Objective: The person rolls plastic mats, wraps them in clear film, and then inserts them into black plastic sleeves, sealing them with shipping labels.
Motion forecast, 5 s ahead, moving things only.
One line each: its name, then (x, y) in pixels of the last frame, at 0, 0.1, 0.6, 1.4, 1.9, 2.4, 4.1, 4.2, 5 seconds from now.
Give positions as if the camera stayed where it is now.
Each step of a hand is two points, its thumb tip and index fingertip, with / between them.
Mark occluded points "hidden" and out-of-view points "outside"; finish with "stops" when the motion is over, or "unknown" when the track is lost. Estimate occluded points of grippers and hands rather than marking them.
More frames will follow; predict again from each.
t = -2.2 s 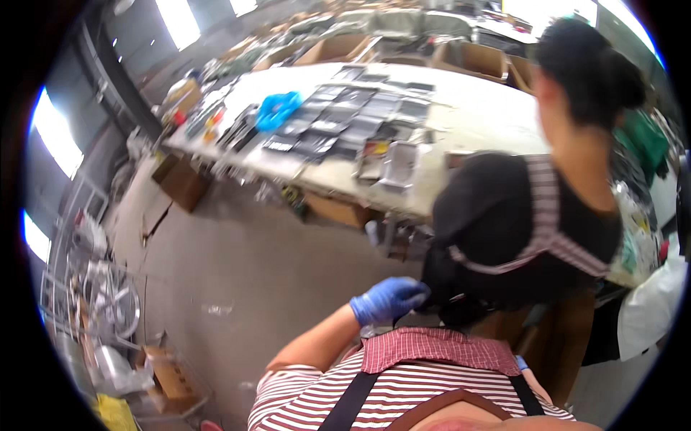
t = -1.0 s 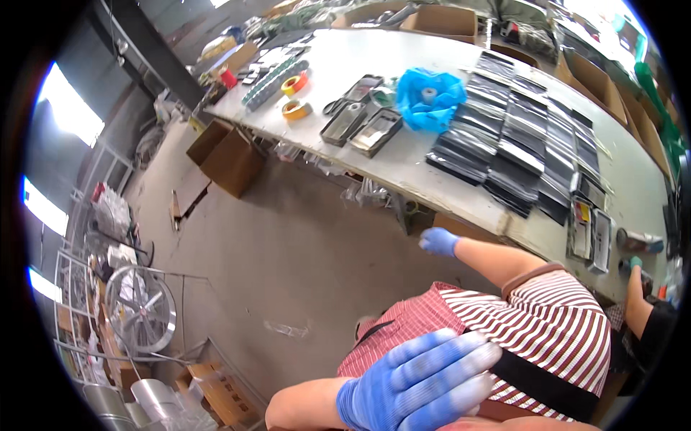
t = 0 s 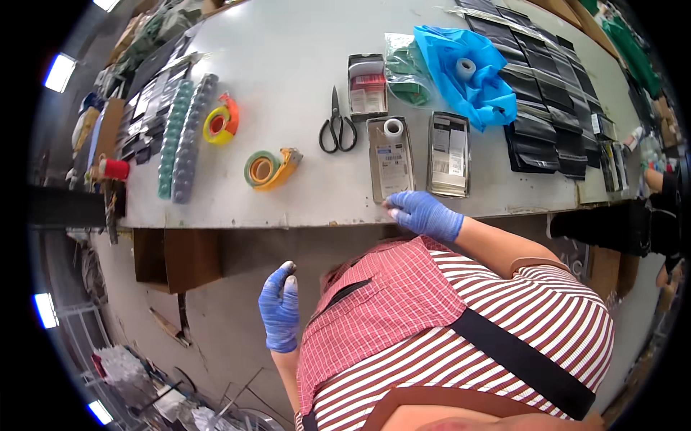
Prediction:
purple-grey plastic bath mat: (191, 136) (191, 136) (191, 136) (191, 136) (191, 136) (191, 136) (191, 136) (191, 136) (147, 125)
green tape roll in yellow dispenser: (270, 169) (270, 169) (277, 176) (319, 122) (319, 122) (319, 122) (312, 190) (309, 190) (336, 172)
white label sheet: hidden hidden hidden (415, 169) (405, 168) (376, 157) hidden hidden hidden
clear plastic wrapper: (191, 136) (191, 136) (191, 136) (191, 136) (191, 136) (191, 136) (191, 136) (191, 136) (147, 125)
left hand: (292, 279)/(288, 265) (281, 260)/(280, 248) (270, 179)/(275, 170) (383, 162)/(378, 163) (382, 151)/(378, 151) (355, 140)/(350, 142) (281, 101)/(274, 81) (262, 103)/(252, 84) (128, 162)/(137, 115)
right hand: (393, 216)/(387, 209) (391, 197)/(390, 188) (398, 196)/(407, 185) (424, 193)/(428, 190) (422, 195)/(428, 187) (383, 197)/(387, 194) (332, 212)/(335, 199) (328, 206)/(333, 195) (121, 142)/(120, 87)

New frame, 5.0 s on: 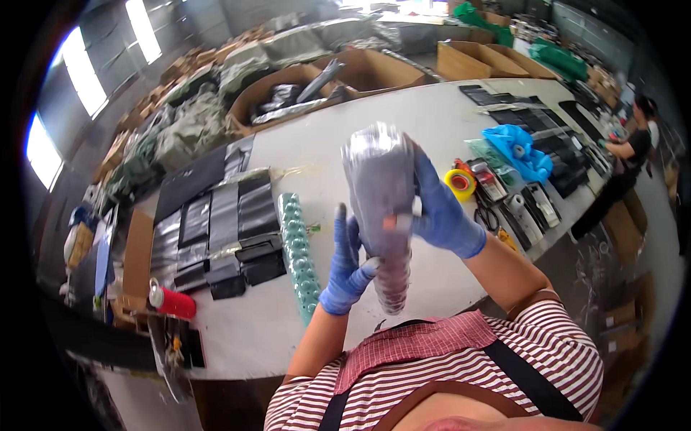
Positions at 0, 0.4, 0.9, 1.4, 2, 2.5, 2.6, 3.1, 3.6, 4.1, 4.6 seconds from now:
purple-grey plastic bath mat: (384, 215) (408, 262) (418, 270) (445, 264) (473, 267) (473, 274) (474, 276) (483, 274) (469, 284) (462, 257) (451, 275)
clear plastic wrapper: (384, 215) (408, 261) (414, 269) (439, 262) (468, 266) (468, 283) (470, 285) (479, 264) (461, 299) (458, 269) (457, 226)
left hand: (382, 263)/(347, 205) (409, 298)/(403, 220) (430, 301)/(424, 243) (463, 289)/(469, 236) (475, 295)/(482, 248) (470, 289)/(490, 255) (469, 289)/(499, 252) (470, 319)/(475, 298) (421, 300)/(416, 288) (433, 254)/(413, 254) (445, 211)/(438, 214)
right hand: (389, 229)/(407, 145) (427, 289)/(421, 227) (444, 278)/(432, 242) (470, 267)/(480, 228) (499, 288)/(492, 251) (506, 282)/(493, 249) (509, 277)/(499, 251) (514, 304)/(514, 293) (518, 286)/(524, 279) (512, 241)/(523, 234) (501, 237)/(500, 232)

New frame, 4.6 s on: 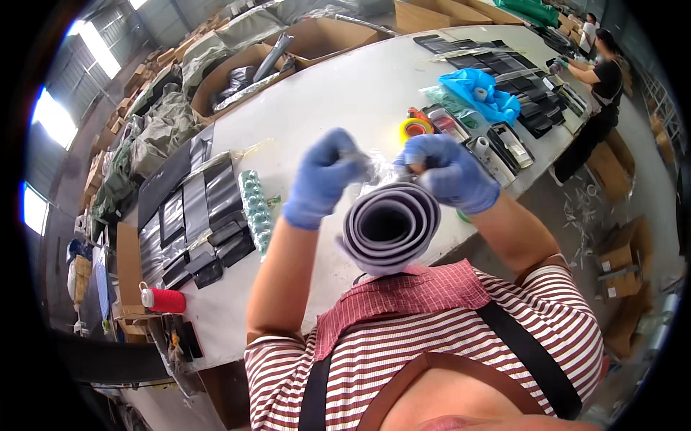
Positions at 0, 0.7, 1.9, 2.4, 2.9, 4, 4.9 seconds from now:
purple-grey plastic bath mat: (389, 228) (297, 198) (337, 171) (303, 192) (303, 206) stops
green plastic bath mat: (257, 218) (257, 218) (257, 218) (257, 218) (262, 242) (134, 305) (220, 344)
clear plastic wrapper: (383, 175) (356, 244) (422, 246) (499, 249) hidden hidden hidden
clear plastic wrapper: (257, 218) (257, 218) (257, 218) (257, 218) (262, 242) (126, 310) (270, 307)
strip of clear stretch film: hidden hidden (327, 183) (316, 196) (321, 190) stops
left hand: (366, 160)/(356, 166) (261, 153)/(249, 139) (395, 246)/(402, 221) (381, 251)/(382, 226) (283, 248)/(280, 247) (334, 264)/(301, 217) (337, 250)/(345, 209)
right hand: (421, 179)/(428, 174) (397, 252)/(400, 248) (441, 256)/(447, 247) (495, 272)/(492, 274) (471, 254)/(469, 253) (347, 241)/(304, 198) (380, 235)/(350, 211)

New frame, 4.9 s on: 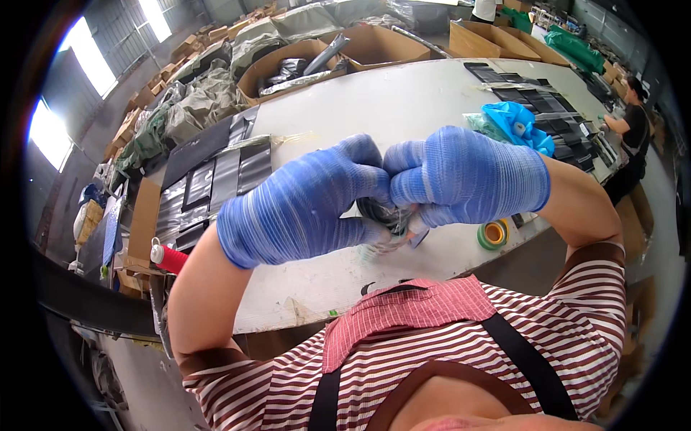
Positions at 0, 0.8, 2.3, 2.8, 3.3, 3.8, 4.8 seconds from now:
green plastic bath mat: (385, 219) (304, 186) (427, 166) (297, 188) (271, 201) stops
clear plastic wrapper: (385, 226) (332, 222) (287, 326) (277, 306) (382, 232) (380, 253) (570, 326)
left hand: (382, 236)/(397, 201) (259, 189)/(247, 190) (256, 379)/(248, 376) (285, 326)/(281, 322) (360, 282)/(366, 272) (366, 249)/(364, 238) (365, 242)/(357, 229)
right hand: (420, 231)/(399, 205) (413, 245)/(416, 241) (491, 85)/(479, 85) (296, 197)/(282, 180) (357, 198)/(350, 193) (374, 255)/(365, 249) (525, 383)/(530, 386)

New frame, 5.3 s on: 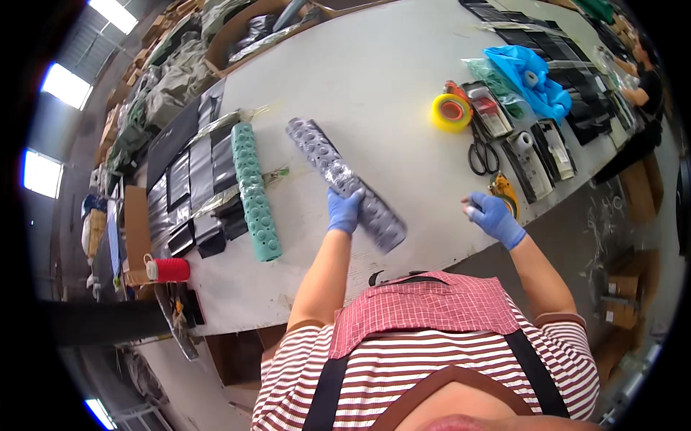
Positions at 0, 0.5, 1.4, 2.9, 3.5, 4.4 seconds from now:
purple-grey plastic bath mat: (345, 183) (266, 245) (256, 265) (347, 277) (353, 270) (291, 252)
strip of clear stretch film: (339, 175) (298, 238) (289, 253) (344, 273) (342, 273) (288, 396)
left hand: (362, 191)/(339, 181) (362, 275)/(330, 249) (343, 285)/(327, 263) (337, 269)/(331, 258) (342, 268)/(325, 255) (340, 249)/(312, 223)
right hand: (465, 211)/(464, 208) (367, 220)/(358, 209) (364, 233)/(348, 220) (361, 247)/(358, 240) (356, 250)/(353, 240) (369, 219)/(364, 220)

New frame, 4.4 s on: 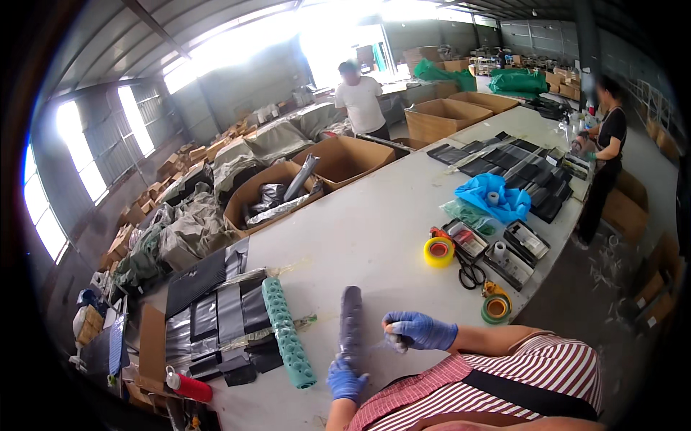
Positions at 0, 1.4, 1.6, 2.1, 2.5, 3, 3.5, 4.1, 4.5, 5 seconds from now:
purple-grey plastic bath mat: (351, 332) (329, 354) (348, 355) (357, 341) (329, 348) (336, 348) (345, 351) (382, 351) (392, 343) (360, 288)
green plastic bath mat: (286, 332) (286, 332) (286, 332) (286, 332) (286, 332) (286, 332) (286, 332) (286, 332) (287, 329) (289, 351)
strip of clear stretch film: (380, 343) (389, 366) (412, 342) (454, 285) (480, 270) (554, 273) (563, 343) hidden hidden hidden
left hand: (367, 374)/(340, 355) (374, 376)/(354, 356) (369, 387)/(332, 373) (345, 380)/(327, 367) (347, 367)/(332, 355) (347, 364)/(336, 354) (371, 368)/(359, 358) (349, 374)/(325, 356) (312, 345)/(284, 335) (305, 377)/(294, 368)
right hand: (392, 326)/(388, 329) (385, 348)/(382, 353) (407, 323)/(405, 333) (476, 251)/(466, 260) (519, 230)/(511, 233) (613, 222)/(607, 220) (610, 270)/(607, 265) (525, 362)/(522, 359) (446, 340)/(458, 332) (378, 217)/(373, 214)

